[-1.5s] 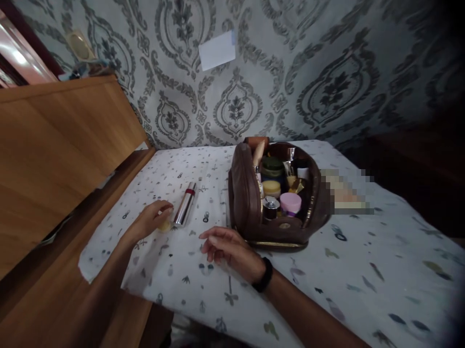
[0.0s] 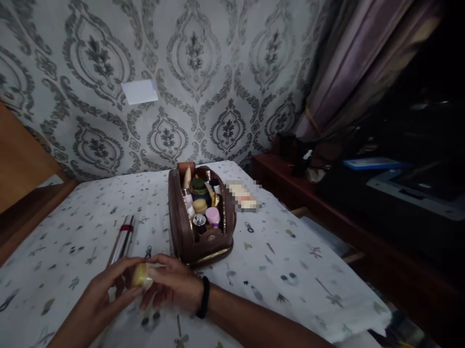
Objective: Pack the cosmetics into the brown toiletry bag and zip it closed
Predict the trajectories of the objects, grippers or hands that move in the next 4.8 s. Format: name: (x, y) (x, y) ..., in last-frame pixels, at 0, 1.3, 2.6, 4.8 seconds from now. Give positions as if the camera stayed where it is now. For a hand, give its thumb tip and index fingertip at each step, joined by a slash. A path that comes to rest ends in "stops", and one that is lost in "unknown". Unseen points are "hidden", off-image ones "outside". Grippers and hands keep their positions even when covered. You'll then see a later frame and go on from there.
small yellow cosmetic jar: (142, 276) (133, 238) (123, 225) (197, 193)
silver bottle with red band: (122, 243) (122, 243) (122, 243) (116, 226)
left hand: (140, 285)/(143, 262) (111, 249)/(125, 229) (111, 234)/(117, 216) (124, 212)/(123, 214)
right hand: (153, 270)/(143, 269) (120, 239)/(118, 245) (115, 261)/(128, 244) (129, 249)/(128, 255)

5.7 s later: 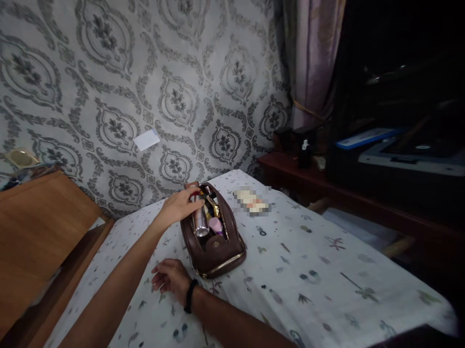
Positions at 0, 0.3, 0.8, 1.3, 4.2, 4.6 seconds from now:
left hand: (203, 200)/(201, 191) (200, 201)/(197, 196) (201, 203)/(199, 198) (199, 206)/(196, 208) (185, 178)/(183, 178) unknown
right hand: (153, 265)/(153, 272) (153, 264)/(154, 272) (153, 266)/(154, 273) (154, 267)/(154, 273) (191, 171)/(192, 173) (192, 181)/(193, 180)

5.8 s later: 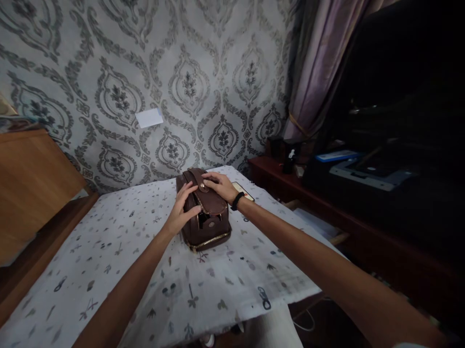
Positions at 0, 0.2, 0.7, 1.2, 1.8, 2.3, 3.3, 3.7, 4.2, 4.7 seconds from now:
left hand: (201, 206)/(198, 188) (204, 205)/(198, 188) (204, 207)/(197, 189) (205, 216)/(202, 196) (205, 220)/(206, 199) (204, 219)/(204, 201) (203, 210)/(211, 206) (199, 219)/(212, 214) (205, 228)/(215, 215) (179, 179)/(180, 173)
right hand: (203, 181)/(200, 177) (204, 183)/(200, 178) (204, 187)/(200, 180) (206, 191)/(201, 184) (208, 194)/(203, 187) (208, 189)/(204, 178) (211, 219)/(218, 197) (213, 219)/(218, 197) (223, 212)/(227, 191) (210, 171)/(205, 167)

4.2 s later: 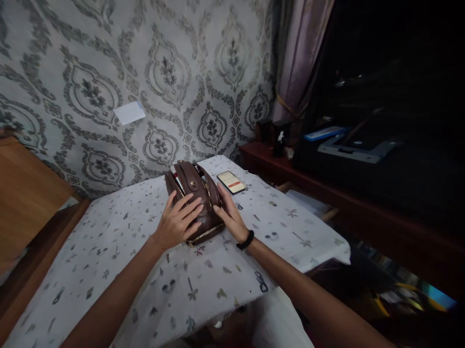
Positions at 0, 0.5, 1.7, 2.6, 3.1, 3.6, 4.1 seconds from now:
left hand: (198, 223)/(207, 208) (168, 175)/(170, 169) (165, 170)/(168, 172) (172, 163)/(171, 164) (172, 166)/(172, 169) (179, 158)/(175, 158) (188, 162)/(184, 165)
right hand: (215, 205)/(217, 183) (198, 164)/(194, 161) (191, 178)/(189, 169) (188, 165)/(184, 164) (190, 167)/(186, 164) (190, 169)/(187, 165) (188, 185)/(193, 174)

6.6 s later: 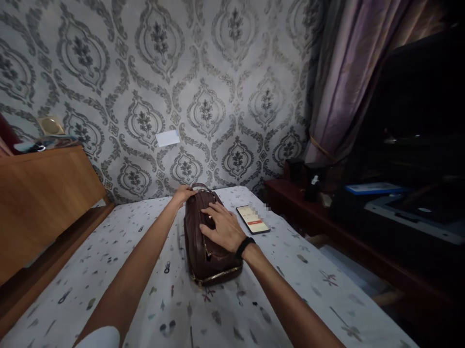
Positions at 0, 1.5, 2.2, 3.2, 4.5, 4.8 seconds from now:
silver bottle with red band: hidden (211, 235) (211, 235) (211, 235) (244, 281) (232, 263)
right hand: (200, 225)/(201, 211) (210, 203)/(206, 195) (211, 204)/(207, 197) (199, 238)/(199, 225) (250, 293)/(245, 272) (239, 277)/(236, 258)

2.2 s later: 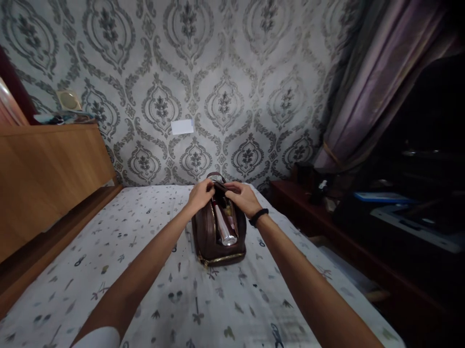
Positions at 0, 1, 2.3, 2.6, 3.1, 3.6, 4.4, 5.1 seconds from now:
silver bottle with red band: (223, 224) (223, 224) (253, 264) (243, 247) (224, 212) (218, 214) (220, 203) (220, 201)
brown leather toiletry bag: (219, 226) (216, 227) (224, 226) (224, 227) (220, 227) (221, 226) (227, 226) (228, 226)
left hand: (213, 189)/(216, 187) (211, 194)/(213, 195) (218, 214)/(217, 221) (216, 212)/(214, 219) (213, 216)/(217, 218) (215, 209)/(217, 201) (223, 200)/(219, 198) (223, 205)/(224, 196)
right hand: (225, 194)/(221, 187) (216, 222)/(215, 210) (268, 269)/(258, 255) (259, 255)/(251, 242) (225, 212)/(229, 213) (238, 233)/(232, 211) (248, 210)/(241, 203) (244, 204)/(247, 206)

